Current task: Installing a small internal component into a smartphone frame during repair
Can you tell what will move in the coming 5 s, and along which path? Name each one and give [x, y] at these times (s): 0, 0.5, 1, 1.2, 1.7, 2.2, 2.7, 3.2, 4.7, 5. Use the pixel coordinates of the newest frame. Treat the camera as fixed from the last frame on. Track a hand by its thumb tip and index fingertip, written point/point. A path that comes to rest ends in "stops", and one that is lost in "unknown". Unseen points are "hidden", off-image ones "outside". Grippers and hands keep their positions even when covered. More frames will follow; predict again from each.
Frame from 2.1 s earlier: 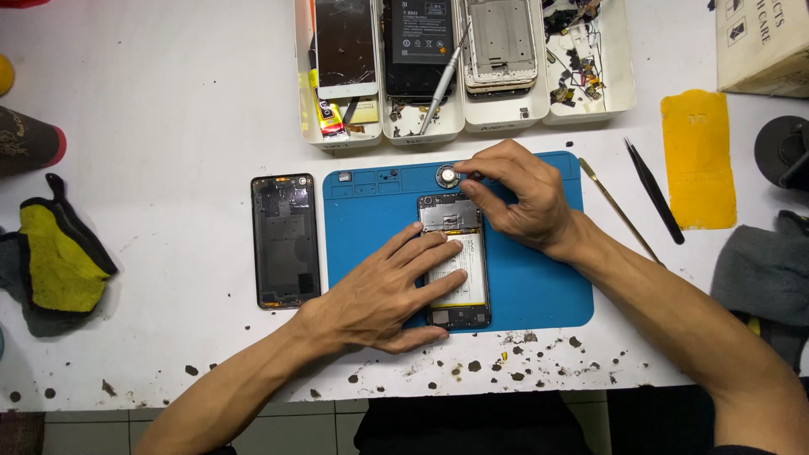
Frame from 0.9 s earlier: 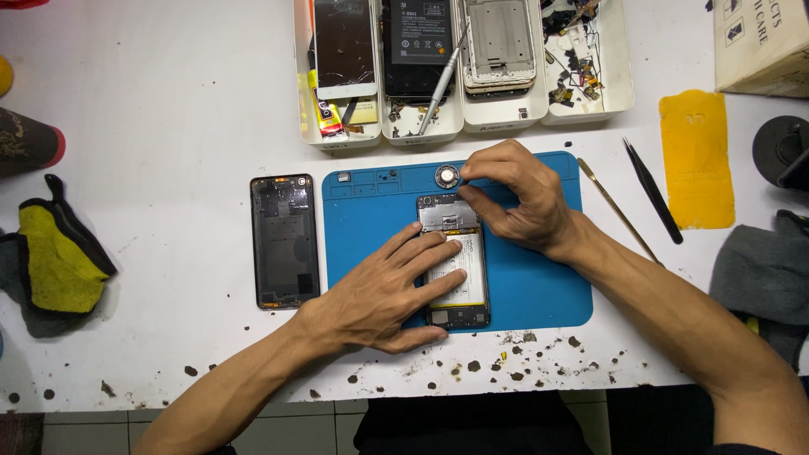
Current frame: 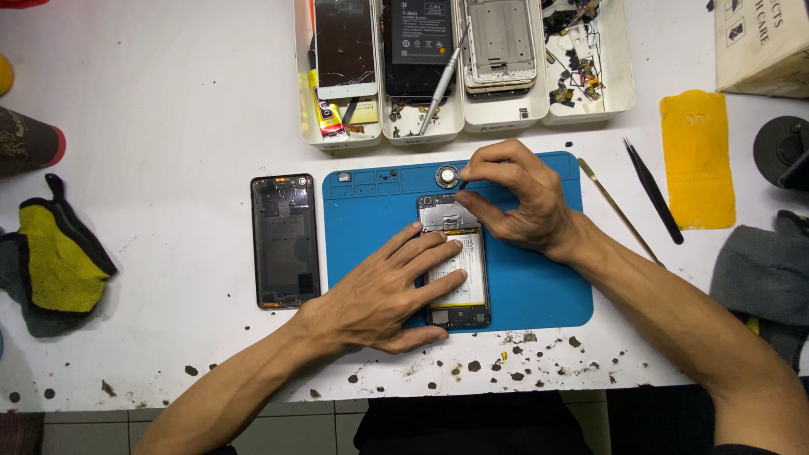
small dark precision screwdriver: [470, 181] [472, 180] [473, 180] [473, 180] [474, 179] [476, 179] [476, 180] [477, 179] [417, 192] [411, 192]
left hand: [449, 336]/[463, 277] [449, 337]/[463, 276] [449, 336]/[463, 275] [449, 335]/[463, 275] [449, 335]/[465, 275] [448, 336]/[464, 276] [448, 336]/[464, 276] [449, 337]/[463, 277] [356, 204]/[359, 187] [359, 207]/[363, 193]
right hand: [456, 188]/[460, 171] [461, 186]/[461, 172] [461, 185]/[461, 171] [460, 184]/[461, 172] [461, 186]/[463, 172] [462, 185]/[464, 171] [462, 185]/[464, 171] [463, 184]/[466, 171] [418, 192]/[420, 192] [412, 191]/[414, 191]

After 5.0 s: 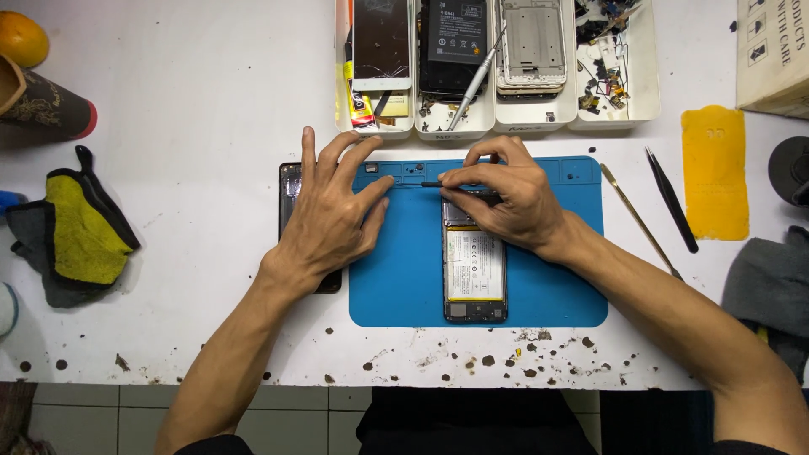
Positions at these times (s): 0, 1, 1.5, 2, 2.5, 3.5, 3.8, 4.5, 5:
small dark precision screwdriver: [442, 185] [470, 169] [524, 168] [521, 171] [501, 175] [508, 172] [509, 173] [504, 173] [526, 172]
left hand: [386, 198]/[391, 184] [385, 193]/[393, 174] [460, 229]/[464, 196] [478, 222]/[475, 189] [479, 221]/[474, 188] [476, 220]/[473, 187] stops
right hand: [443, 184]/[446, 184] [470, 170]/[472, 165] [531, 168]/[539, 161] [526, 171]/[524, 170] [505, 171]/[499, 173] [515, 170]/[513, 171] [519, 172]/[514, 172] [511, 171]/[507, 171] [528, 170]/[523, 171]

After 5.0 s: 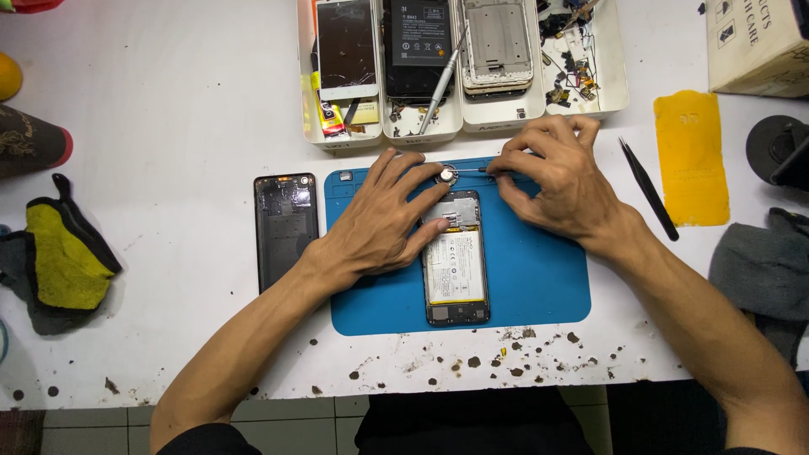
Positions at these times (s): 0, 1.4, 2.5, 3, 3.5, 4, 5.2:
small dark precision screwdriver: [498, 171] [503, 164] [478, 151] [471, 153] [470, 157] [470, 159] [458, 172]
left hand: [447, 222]/[447, 189] [421, 254]/[428, 229] [414, 248]/[425, 231] stops
right hand: [500, 168]/[495, 170] [498, 172]/[485, 153] [486, 133]/[486, 118] [459, 155]/[452, 130] [457, 158]/[459, 149] [456, 161]/[457, 151] [440, 175]/[436, 160]

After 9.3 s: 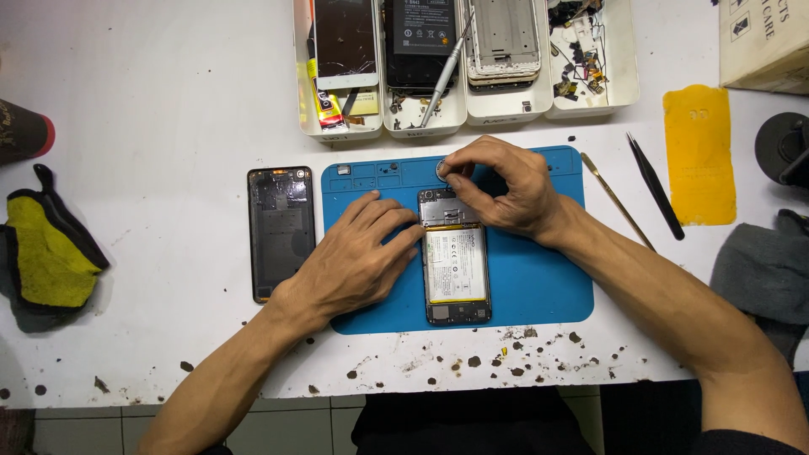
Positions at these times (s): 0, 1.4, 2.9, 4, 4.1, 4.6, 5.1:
left hand: [415, 247]/[426, 230] [414, 246]/[427, 229] [415, 247]/[426, 230] [422, 295]/[423, 252] [430, 294]/[427, 253] [430, 295]/[425, 256] [459, 323]/[444, 268]

